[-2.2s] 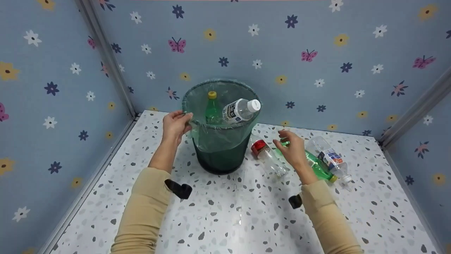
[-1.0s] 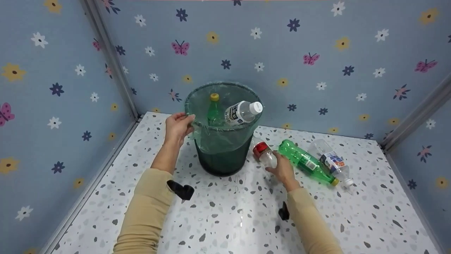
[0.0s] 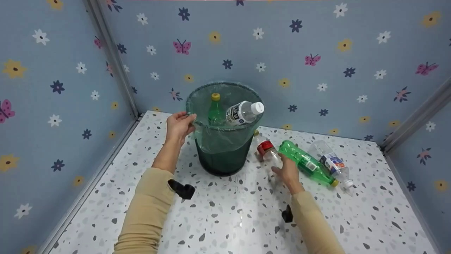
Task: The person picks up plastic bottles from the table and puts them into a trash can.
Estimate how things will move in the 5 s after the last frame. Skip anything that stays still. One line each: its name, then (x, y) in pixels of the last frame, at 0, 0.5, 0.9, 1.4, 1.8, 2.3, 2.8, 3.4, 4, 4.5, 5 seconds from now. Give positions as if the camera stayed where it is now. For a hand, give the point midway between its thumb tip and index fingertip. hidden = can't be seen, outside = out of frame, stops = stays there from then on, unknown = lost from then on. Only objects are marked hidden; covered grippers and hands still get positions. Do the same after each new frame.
clear bottle with red label and yellow cap: (268, 152) (278, 144) (282, 135) (285, 117) (283, 106) (264, 92) (234, 96) (217, 111) (212, 116) stops
right hand: (270, 157) (280, 149) (286, 141) (291, 125) (291, 114) (274, 102) (246, 99) (222, 110) (217, 100) (239, 98) (267, 115)

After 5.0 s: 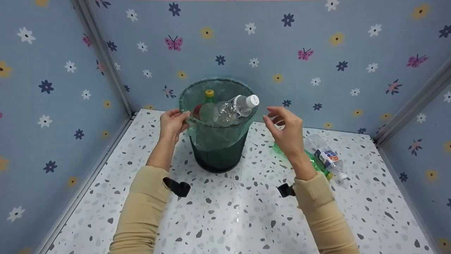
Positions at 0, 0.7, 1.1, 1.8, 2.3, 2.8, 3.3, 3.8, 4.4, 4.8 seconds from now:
green bottle with yellow cap: (311, 161) (311, 161) (299, 155) (299, 155) (298, 155) (298, 155) (300, 148) (303, 126) (289, 93) (272, 85)
right hand: (260, 111) (293, 141) (300, 149) (298, 153) (297, 154) (298, 154) (299, 148) (303, 127) (288, 94) (270, 83)

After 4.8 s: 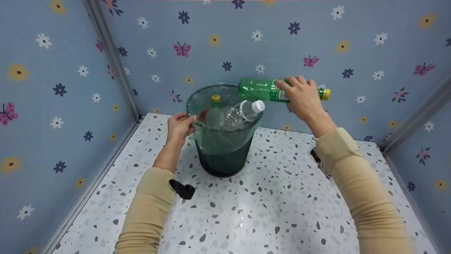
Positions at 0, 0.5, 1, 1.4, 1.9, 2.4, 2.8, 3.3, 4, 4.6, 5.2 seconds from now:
green bottle with yellow cap: (278, 91) (264, 90) (254, 94) (257, 107) stops
clear bottle with blue, white and orange label: (321, 164) (321, 164) (321, 164) (321, 164) (321, 164) (321, 164) (321, 164) (331, 159) (331, 162) (330, 160) (331, 150)
right hand: (276, 89) (261, 85) (250, 86) (259, 87) (286, 103) (312, 127) (326, 146) (332, 165) (335, 169) (335, 166) (339, 154)

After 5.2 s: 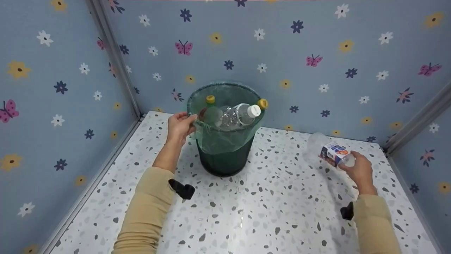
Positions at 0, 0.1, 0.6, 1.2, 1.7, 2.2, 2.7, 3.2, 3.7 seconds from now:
clear bottle with blue, white and orange label: (333, 152) (334, 149) (335, 133) (318, 100) (288, 81) (259, 81) (244, 89) (234, 94) (237, 93)
right hand: (341, 155) (343, 152) (346, 135) (332, 98) (302, 75) (271, 72) (251, 81) (239, 87) (249, 82)

